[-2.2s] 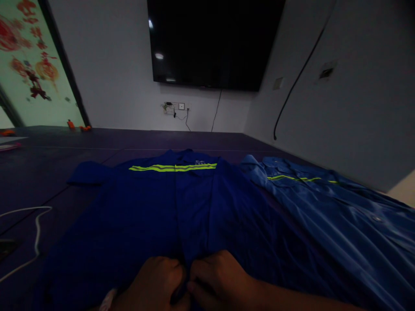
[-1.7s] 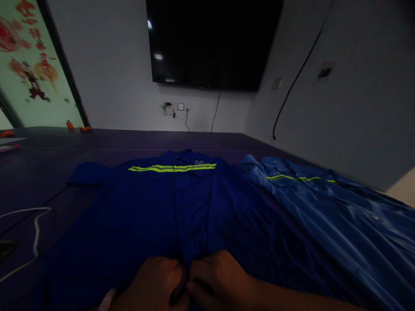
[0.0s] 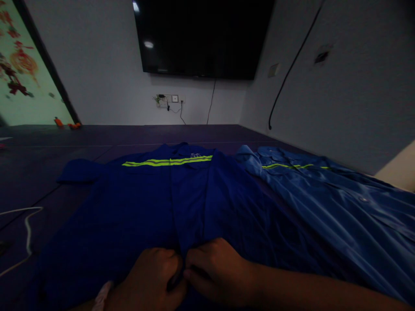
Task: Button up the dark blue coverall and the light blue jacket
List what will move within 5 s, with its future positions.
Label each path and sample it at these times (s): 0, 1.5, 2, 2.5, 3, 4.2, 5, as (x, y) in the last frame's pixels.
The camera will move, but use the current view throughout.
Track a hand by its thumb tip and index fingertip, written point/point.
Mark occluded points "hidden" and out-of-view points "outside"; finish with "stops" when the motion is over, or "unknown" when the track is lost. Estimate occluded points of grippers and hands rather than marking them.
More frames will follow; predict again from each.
left hand: (181, 274)/(181, 285) (183, 278)/(180, 288) (183, 276)/(178, 288) (183, 278)/(175, 292) (182, 275)/(180, 286) (172, 280)/(174, 286) (174, 280)/(176, 287)

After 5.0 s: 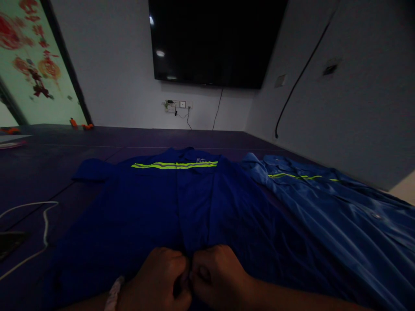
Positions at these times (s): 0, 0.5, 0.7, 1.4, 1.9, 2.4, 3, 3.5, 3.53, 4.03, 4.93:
left hand: (178, 283)/(180, 290) (187, 281)/(185, 286) (187, 280)/(186, 284) (185, 280)/(188, 281) (182, 281)/(187, 282) (184, 278)/(185, 283) (185, 278)/(184, 287) (183, 278)/(184, 284) (183, 279)/(184, 284) (177, 283)/(182, 283) (179, 275)/(182, 283)

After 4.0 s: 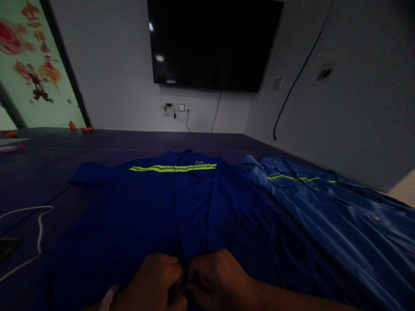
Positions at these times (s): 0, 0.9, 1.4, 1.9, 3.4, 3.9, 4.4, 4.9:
dark blue coverall with yellow stripes: (187, 226) (187, 227) (187, 228) (187, 228) (187, 229) (185, 237) (185, 239) (185, 240)
left hand: (175, 291)/(180, 290) (176, 282)/(180, 290) (178, 281)/(181, 291) (175, 283)/(179, 292) (180, 286)/(178, 299) (180, 280)/(175, 291) (182, 282)/(173, 291) (180, 284)/(169, 299)
right hand: (192, 294)/(187, 284) (195, 290)/(189, 283) (196, 288)/(190, 285) (197, 287)/(188, 287) (193, 288)/(190, 285) (194, 283)/(190, 283) (192, 282)/(190, 280) (194, 287)/(189, 285)

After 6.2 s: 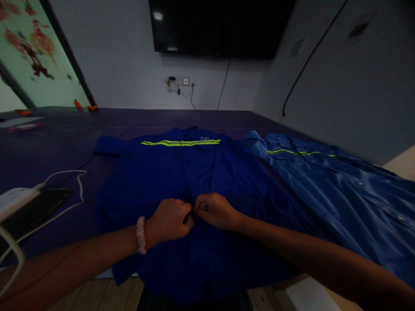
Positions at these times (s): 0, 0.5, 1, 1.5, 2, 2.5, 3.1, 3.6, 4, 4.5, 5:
left hand: (189, 217)/(185, 220) (189, 194)/(185, 198) (192, 198)/(183, 201) (193, 222)/(185, 217) (196, 253)/(180, 229) (194, 234)/(184, 231) (196, 224)/(185, 228) (190, 200)/(186, 207) (191, 202)/(188, 209) (191, 204)/(187, 212) (189, 202)/(184, 207)
right hand: (198, 212)/(196, 213) (195, 191)/(193, 191) (194, 192)/(194, 194) (194, 219)/(199, 214) (202, 249)/(201, 226) (205, 229)/(206, 227) (200, 223)/(199, 219) (197, 198)/(192, 198) (199, 200)/(196, 203) (195, 199)/(195, 203) (195, 207)/(202, 208)

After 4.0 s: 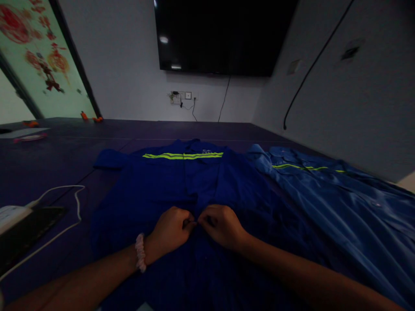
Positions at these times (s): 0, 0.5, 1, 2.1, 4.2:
dark blue coverall with yellow stripes: (195, 213) (195, 213) (195, 213) (196, 214) (199, 222)
left hand: (194, 224)/(190, 232) (194, 226)/(189, 236) (191, 225)/(186, 231) (197, 259)/(190, 264) (197, 299)/(189, 300)
right hand: (202, 221)/(199, 225) (198, 221)/(198, 225) (198, 231)/(206, 232) (214, 267)/(216, 264) (207, 237)/(198, 211)

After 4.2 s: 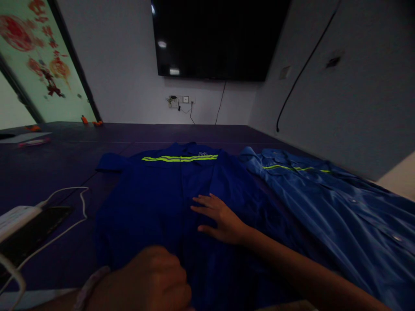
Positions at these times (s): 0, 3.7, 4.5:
dark blue coverall with yellow stripes: (191, 218) (318, 226) (330, 221)
left hand: (186, 276)/(180, 279) (180, 140)/(181, 143) (102, 224)/(103, 238)
right hand: (199, 231)/(191, 209) (300, 145)/(297, 152) unknown

